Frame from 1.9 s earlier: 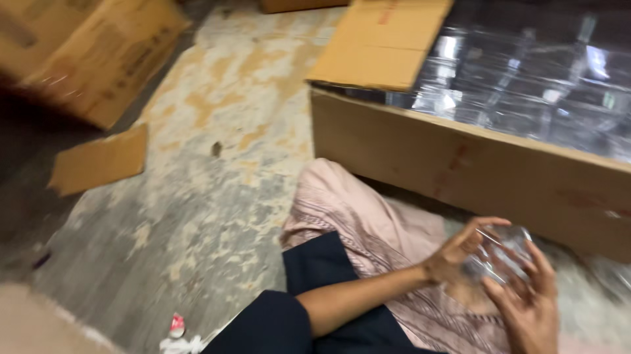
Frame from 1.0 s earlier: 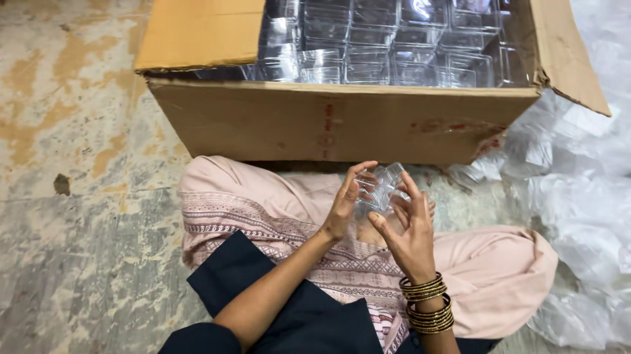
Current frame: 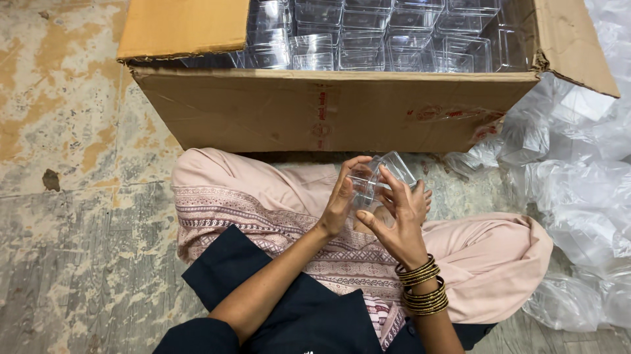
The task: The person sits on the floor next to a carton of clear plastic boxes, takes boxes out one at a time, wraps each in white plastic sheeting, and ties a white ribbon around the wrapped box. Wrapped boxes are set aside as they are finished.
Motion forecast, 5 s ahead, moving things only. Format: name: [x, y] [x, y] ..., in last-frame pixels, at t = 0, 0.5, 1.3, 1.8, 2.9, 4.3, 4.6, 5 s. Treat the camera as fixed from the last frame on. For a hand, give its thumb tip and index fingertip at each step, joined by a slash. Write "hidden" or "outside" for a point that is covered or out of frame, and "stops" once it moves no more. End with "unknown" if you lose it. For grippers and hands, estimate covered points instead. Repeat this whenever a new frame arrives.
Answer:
clear plastic box lid: [367, 193] [363, 219] [407, 193] [398, 194] [418, 201] [372, 255] stops
left hand: [345, 179]/[368, 162] [343, 210]/[366, 178] [398, 201]/[393, 148] [388, 203]/[376, 157] [394, 225]/[375, 152] [260, 276]/outside [279, 215]/outside [363, 155]/outside
right hand: [355, 215]/[383, 168] [356, 239]/[383, 186] [387, 224]/[417, 170] [381, 229]/[409, 175] [408, 224]/[411, 216] unknown

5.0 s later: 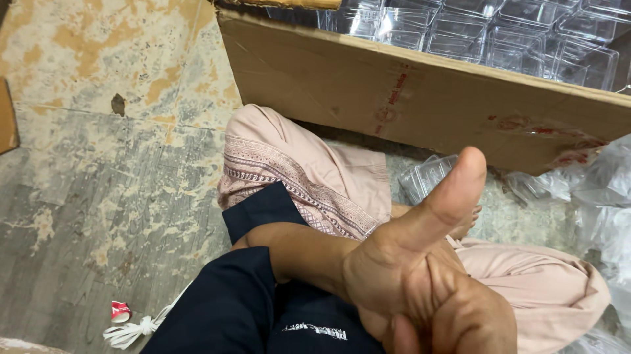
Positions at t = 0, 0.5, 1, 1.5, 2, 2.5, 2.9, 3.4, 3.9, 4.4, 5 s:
clear plastic box lid: [401, 246] [394, 241] [389, 238] [397, 244] [392, 244] stops
clear square plastic box: hidden hidden outside outside [475, 189] [455, 205] [455, 203] [451, 204] [453, 204] [453, 205] [501, 186]
left hand: [448, 158]/[399, 339] [409, 178]/[449, 327] [389, 4]/outside [380, 17]/outside [413, 155]/[429, 110] [414, 188]/[422, 145] [407, 180]/[425, 145] [402, 174]/[428, 150] [407, 184]/[429, 153] [407, 186]/[426, 154] [419, 168]/[425, 125]
right hand: [411, 274]/[417, 248] [384, 257]/[398, 234] [380, 252]/[393, 222] [385, 258]/[396, 224] [453, 206]/[443, 169] [406, 214]/[434, 197] [398, 220]/[447, 169] [399, 222]/[443, 173] [398, 226]/[437, 176] [396, 225]/[437, 176] [467, 197]/[491, 162]

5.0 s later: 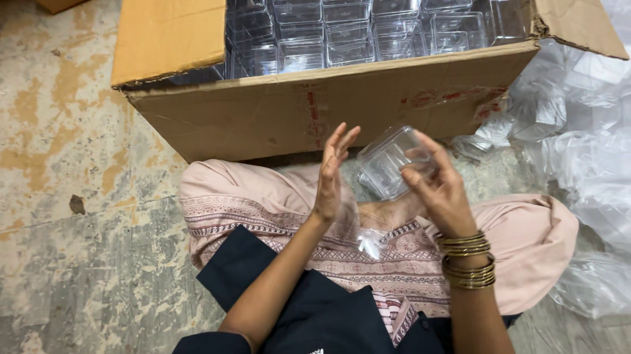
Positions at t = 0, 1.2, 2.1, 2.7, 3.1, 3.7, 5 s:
clear plastic box lid: [369, 240] [369, 240] [369, 240] [369, 240] [369, 240] [359, 224] hidden
clear square plastic box: hidden hidden outside outside [410, 155] stops
left hand: [342, 166]/[345, 125] [356, 165]/[369, 165] [377, 24]/outside [375, 8]/outside [406, 191]/[431, 115] [333, 148]/[339, 158] [331, 175]/[321, 170]
right hand: [402, 176]/[413, 137] [412, 165]/[427, 148] [458, 160]/[450, 150] [447, 159]/[442, 149] [455, 161]/[444, 151] [358, 230]/[366, 223] outside

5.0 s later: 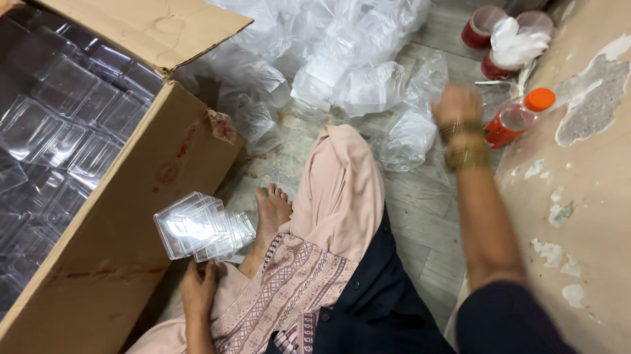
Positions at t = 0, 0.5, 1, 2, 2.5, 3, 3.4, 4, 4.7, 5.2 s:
bunch of white plastic bags: [518, 44] [518, 44] [500, 6] [265, 285] [233, 318] [232, 314] [234, 312] [244, 306] stops
crumpled translucent plastic bag: hidden hidden hidden [268, 174] [255, 226] [210, 278] [234, 261] [244, 280] [236, 274] [235, 278]
left hand: [213, 262]/[204, 266] [222, 263]/[211, 272] [212, 294]/[202, 285] [251, 256]/[256, 260] [211, 277]/[223, 278] [218, 286]/[208, 277] [214, 280]/[212, 277] [228, 275]/[231, 273] [225, 272]/[223, 270] [229, 275]/[225, 272]

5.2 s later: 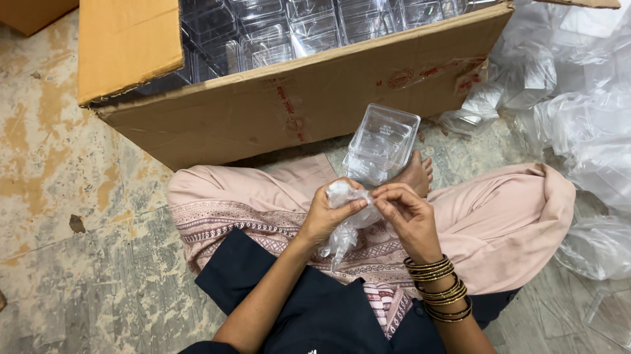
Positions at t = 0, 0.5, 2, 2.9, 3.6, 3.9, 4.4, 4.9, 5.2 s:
bunch of white plastic bags: [341, 224] [337, 229] [364, 209] [378, 183] [368, 199] [380, 203] [371, 208] stops
crumpled translucent plastic bag: [366, 208] [372, 214] [387, 209] hidden hidden hidden hidden hidden hidden
left hand: [364, 203]/[360, 196] [364, 204]/[361, 200] [379, 172]/[378, 169] [346, 142]/[371, 142] [348, 149]/[368, 147] [372, 164]/[376, 159] [375, 166]/[374, 162] [379, 169]/[377, 168] [377, 168]/[374, 168]
right hand: [383, 203]/[378, 198] [396, 197]/[389, 192] [408, 187]/[399, 169] [525, 111]/[508, 103] [375, 179]/[385, 161] [401, 172]/[401, 170] [392, 176]/[391, 179] [402, 174]/[394, 174] [397, 175]/[393, 175]

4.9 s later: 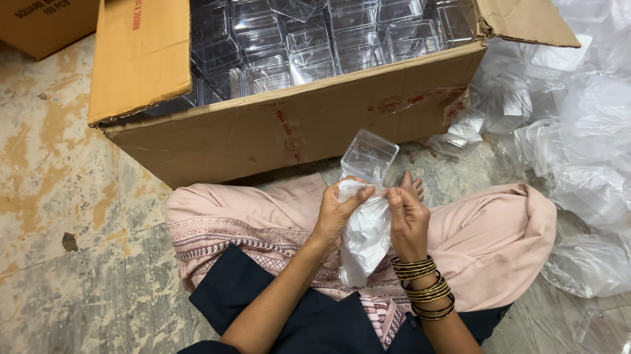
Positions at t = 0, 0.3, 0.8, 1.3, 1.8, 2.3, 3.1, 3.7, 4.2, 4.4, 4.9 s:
clear square plastic box: [370, 155] [370, 155] [370, 155] [370, 155] [370, 155] [372, 153] [364, 164] [359, 182] [360, 195] [430, 204] hidden
bunch of white plastic bags: [364, 228] [364, 229] [366, 229] [363, 230] [365, 236] [315, 191] [340, 208] [338, 222] [339, 231] [342, 225] [357, 212]
thin white plastic bag: hidden hidden hidden hidden [383, 204] [381, 183] [361, 182] [358, 188] [350, 191] [425, 200] hidden
left hand: [369, 188]/[368, 188] [368, 187]/[365, 188] [368, 191]/[369, 190] [368, 191]/[368, 192] [370, 199]/[373, 203] [367, 179]/[364, 159] [353, 159]/[355, 151] [347, 163]/[349, 163] [354, 188]/[362, 177] [359, 188]/[361, 190] [348, 171]/[351, 166]
right hand: [391, 194]/[384, 193] [387, 195]/[383, 194] [392, 193]/[384, 194] [384, 193]/[383, 201] [400, 191]/[393, 198] [406, 178]/[409, 150] [387, 172]/[384, 169] [385, 170]/[379, 162] [395, 198]/[387, 194] [484, 172]/[480, 172] [578, 85]/[586, 74]

